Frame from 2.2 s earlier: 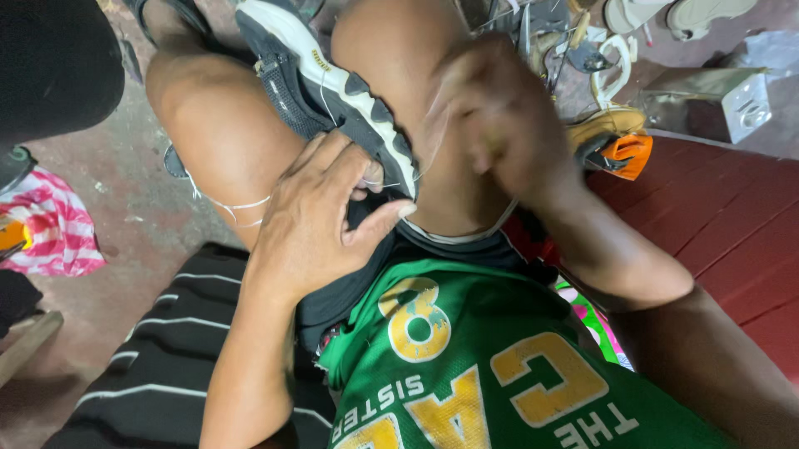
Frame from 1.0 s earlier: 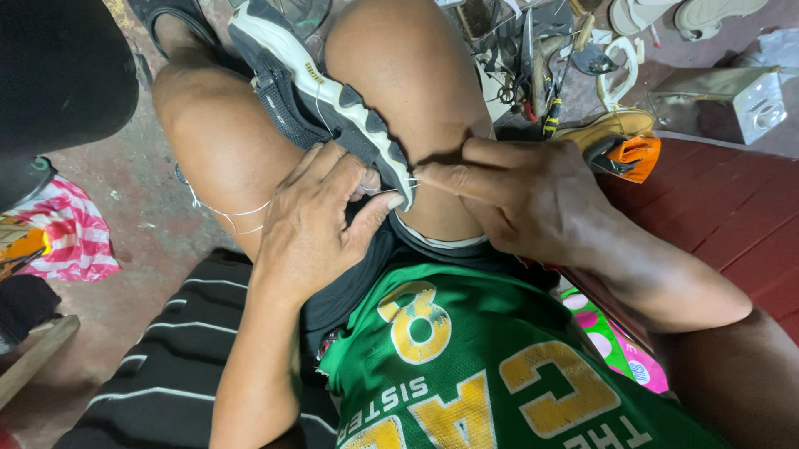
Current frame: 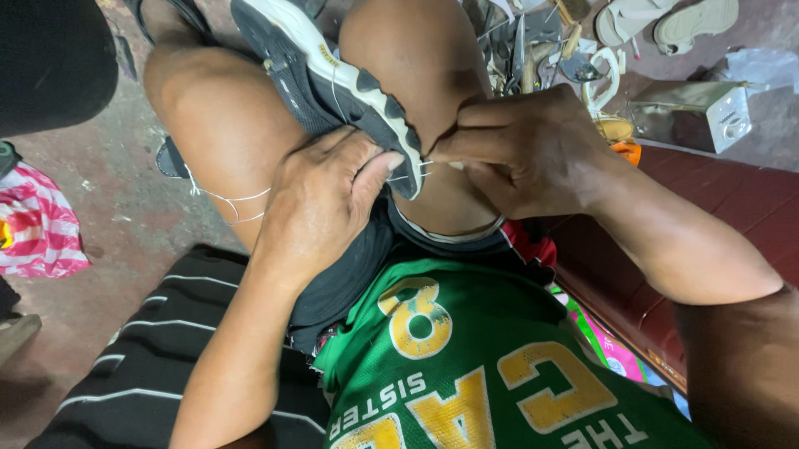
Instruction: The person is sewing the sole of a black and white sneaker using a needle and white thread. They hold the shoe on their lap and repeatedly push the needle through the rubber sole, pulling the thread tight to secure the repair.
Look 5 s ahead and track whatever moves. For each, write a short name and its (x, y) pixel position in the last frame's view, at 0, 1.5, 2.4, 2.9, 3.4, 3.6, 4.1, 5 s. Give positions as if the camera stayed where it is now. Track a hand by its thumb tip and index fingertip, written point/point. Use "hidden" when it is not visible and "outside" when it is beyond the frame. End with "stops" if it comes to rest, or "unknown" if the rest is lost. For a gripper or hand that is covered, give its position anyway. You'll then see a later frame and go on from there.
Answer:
black and white shoe: (330, 85) (330, 106) (337, 97) (337, 102) (323, 103) (332, 99) (337, 95) (324, 93)
wooden-handled sewing awl: (439, 162) (455, 152) (422, 167) (447, 162) (456, 174) (450, 175) hidden hidden
white thread: (243, 198) (351, 200) (251, 212) (252, 217) (266, 214) (265, 208) (266, 208) (405, 174)
left hand: (397, 159)/(384, 152) (311, 189)/(322, 211) (383, 180)/(372, 175) (377, 176)/(366, 172) (415, 202)/(397, 182) (408, 195)/(394, 185) (382, 226)/(371, 188) (443, 235)/(375, 116)
right hand: (466, 162)/(436, 154) (438, 165)/(432, 154) (458, 176)/(438, 160) (449, 176)/(511, 153) (450, 195)/(508, 181) (435, 194)/(492, 174) (448, 279)/(471, 260) (664, 56)/(662, 40)

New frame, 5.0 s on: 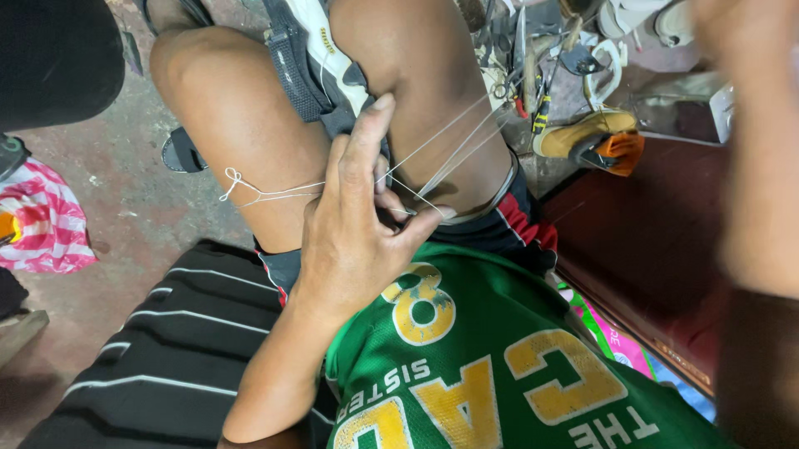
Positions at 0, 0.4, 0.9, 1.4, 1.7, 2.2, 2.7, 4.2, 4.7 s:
black and white shoe: (327, 75) (332, 75) (333, 85) (333, 86) (338, 88) (328, 94) (335, 83) (335, 71) (339, 70)
wooden-handled sewing awl: hidden hidden (448, 179) (423, 164) (424, 160) (426, 157) (428, 152) hidden (439, 150)
white thread: (406, 162) (402, 166) (347, 173) (303, 175) (337, 159) (254, 175) (343, 164) (258, 155) (263, 149)
left hand: (444, 220)/(378, 97) (444, 215)/(367, 101) (350, 193)/(335, 155) (219, 166)/(208, 220) (341, 185)/(305, 145) (350, 173)/(330, 192) (378, 175)/(353, 154) (402, 177)/(365, 146) (408, 172)/(365, 148)
right hand: (660, 46)/(658, 31) (643, 136)/(624, 109) (405, 218)/(400, 143) (387, 183)/(383, 135) (395, 200)/(396, 114) (361, 220)/(356, 113) (391, 183)/(394, 99) (520, 73)/(522, 110) (464, 156)/(432, 137)

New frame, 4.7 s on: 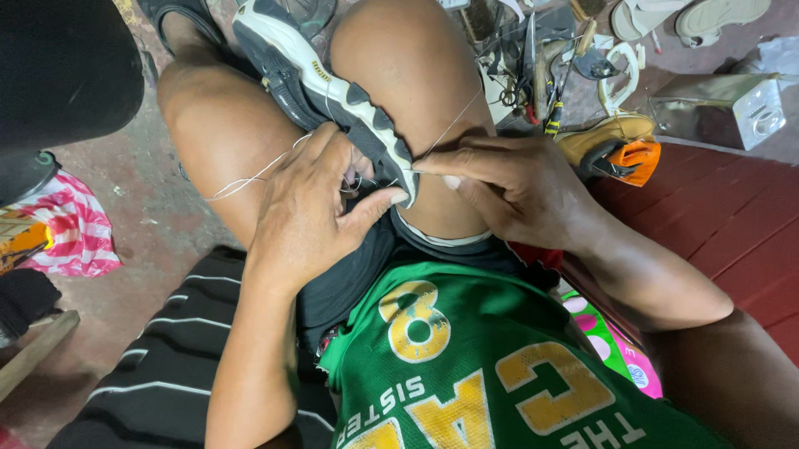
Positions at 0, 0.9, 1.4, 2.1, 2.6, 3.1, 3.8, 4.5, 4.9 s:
black and white shoe: (328, 97) (322, 95) (328, 99) (320, 123) (302, 145) (298, 135) (310, 109) (326, 114) (330, 117)
wooden-handled sewing awl: (431, 173) (430, 170) (429, 168) (446, 139) (461, 119) (449, 131) (410, 164) (403, 173) (422, 169)
white thread: (256, 178) (253, 180) (258, 183) (218, 201) (208, 237) (215, 227) (243, 211) (254, 206) (258, 215)
left hand: (400, 195)/(358, 172) (404, 194)/(359, 177) (408, 199)/(361, 170) (339, 188)/(305, 200) (352, 215)/(299, 174) (374, 190)/(357, 181) (340, 178)/(350, 167) (372, 186)/(365, 184) (380, 189)/(373, 186)
right hand: (457, 179)/(423, 161) (459, 167)/(431, 155) (445, 168)/(430, 166) (425, 150)/(438, 147) (442, 131)/(451, 137) (429, 145)/(440, 150) (410, 173)/(410, 160) (429, 170)/(408, 161) (411, 185)/(454, 166)

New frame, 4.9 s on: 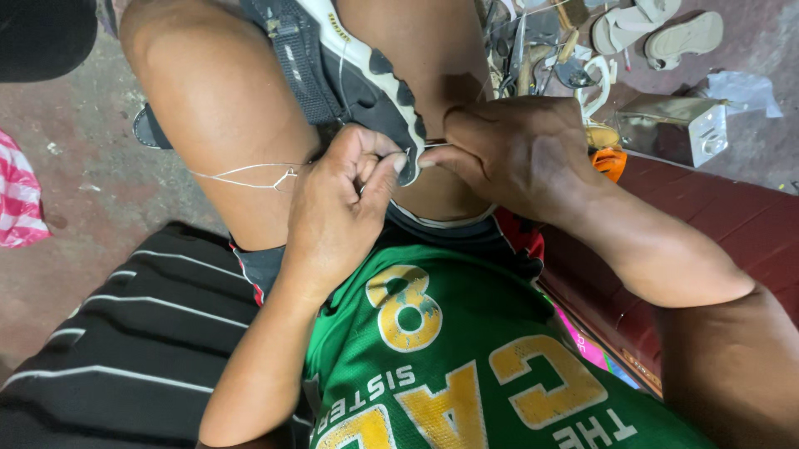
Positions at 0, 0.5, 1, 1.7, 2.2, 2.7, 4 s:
black and white shoe: (350, 75) (342, 73) (340, 59) (330, 64) (334, 64) (339, 55) (335, 74)
wooden-handled sewing awl: (437, 145) (511, 138) (510, 142) (508, 148) (485, 174) hidden (429, 148)
white thread: (256, 175) (432, 152) (417, 182) (268, 159) (278, 158) (411, 147) (270, 170)
left hand: (393, 160)/(386, 157) (403, 188)/(373, 160) (406, 165)/(401, 152) (381, 172)/(371, 98) (422, 196)/(398, 92) (440, 202)/(392, 73) (157, 162)/(147, 233)
right hand: (424, 160)/(470, 144) (490, 134)/(536, 140) (438, 264)/(471, 201) (462, 160)/(469, 120) (423, 186)/(426, 162) (604, 130)/(600, 115) (387, 173)/(382, 122)

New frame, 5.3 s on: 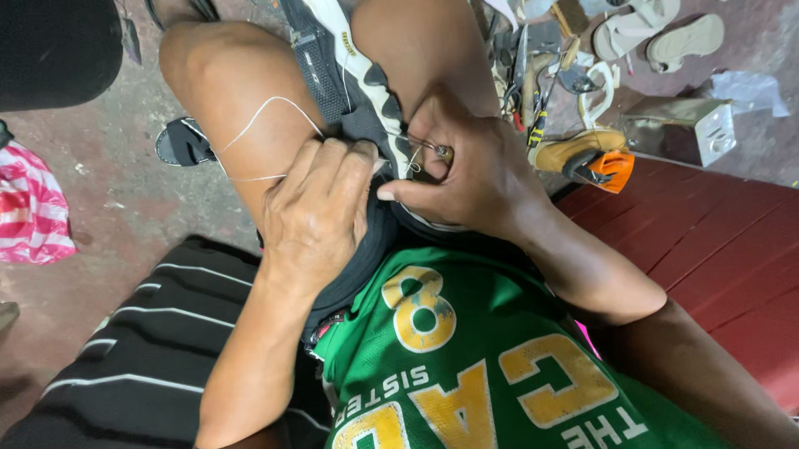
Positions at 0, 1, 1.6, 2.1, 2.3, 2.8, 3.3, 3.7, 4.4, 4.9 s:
black and white shoe: (353, 77) (356, 94) (364, 78) (351, 77) (335, 91) (311, 144) outside outside (357, 77) (363, 89)
wooden-handled sewing awl: (439, 151) hidden hidden (507, 137) (460, 176) (483, 151) (509, 124) (551, 146) (474, 199) (574, 149)
white thread: (268, 106) (429, 158) (385, 166) (392, 156) (380, 159) (346, 223) (170, 182) (257, 207) (471, 167) (462, 166)
left hand: (368, 168)/(370, 150) (377, 185)/(353, 162) (404, 170)/(351, 166) (419, 168)/(349, 141) (413, 173)/(350, 137) (332, 147)/(317, 145) outside (120, 283)/(69, 269) (434, 174)/(396, 150) (399, 177)/(373, 152)
right hand: (388, 193)/(423, 140) (467, 145)/(469, 155) (441, 108)/(466, 149) (430, 174)/(450, 119) (417, 193)/(438, 119) (430, 182)/(412, 129) (450, 131)/(445, 51) (489, 143)/(493, 57) (427, 195)/(447, 137) (608, 120)/(587, 114)

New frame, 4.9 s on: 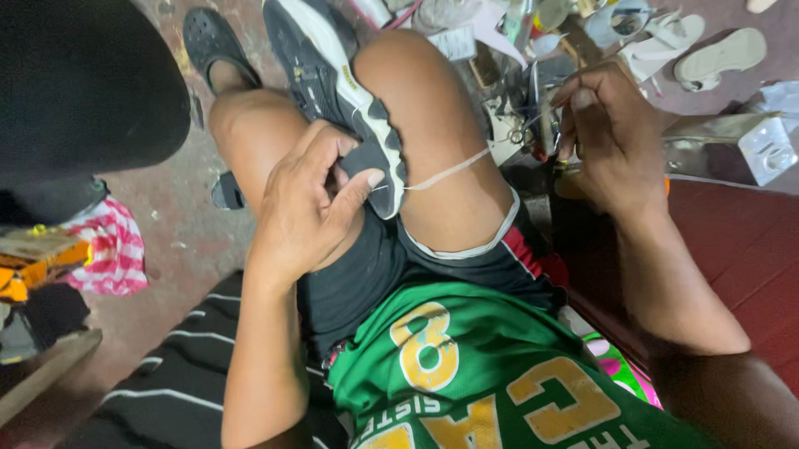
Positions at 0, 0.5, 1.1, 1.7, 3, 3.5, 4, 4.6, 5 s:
black and white shoe: (337, 106) (341, 92) (337, 87) (340, 86) (330, 92) (335, 95) (323, 110) (338, 98) (330, 104)
wooden-handled sewing awl: (552, 143) (468, 180) (425, 166) (423, 163) (447, 167) (440, 165) (458, 151) (457, 145) (424, 159)
white thread: (449, 170) (385, 178) (386, 174) (386, 174) (386, 174) (386, 174) (370, 175) (374, 185) (375, 174)
left hand: (376, 177)/(353, 158) (382, 162)/(355, 139) (381, 154)/(353, 134) (381, 154)/(351, 129) (376, 155)/(355, 131) (376, 155)/(355, 131) (344, 171)/(331, 156) (309, 212)/(325, 216) (348, 174)/(357, 167)
right hand: (579, 112)/(558, 109) (445, 177)/(421, 159) (447, 172)/(414, 152) (455, 167)/(420, 148) (429, 165)/(414, 156) (416, 165)/(411, 159) (426, 157)/(433, 156) (431, 154)/(427, 146) (422, 168)/(406, 155)

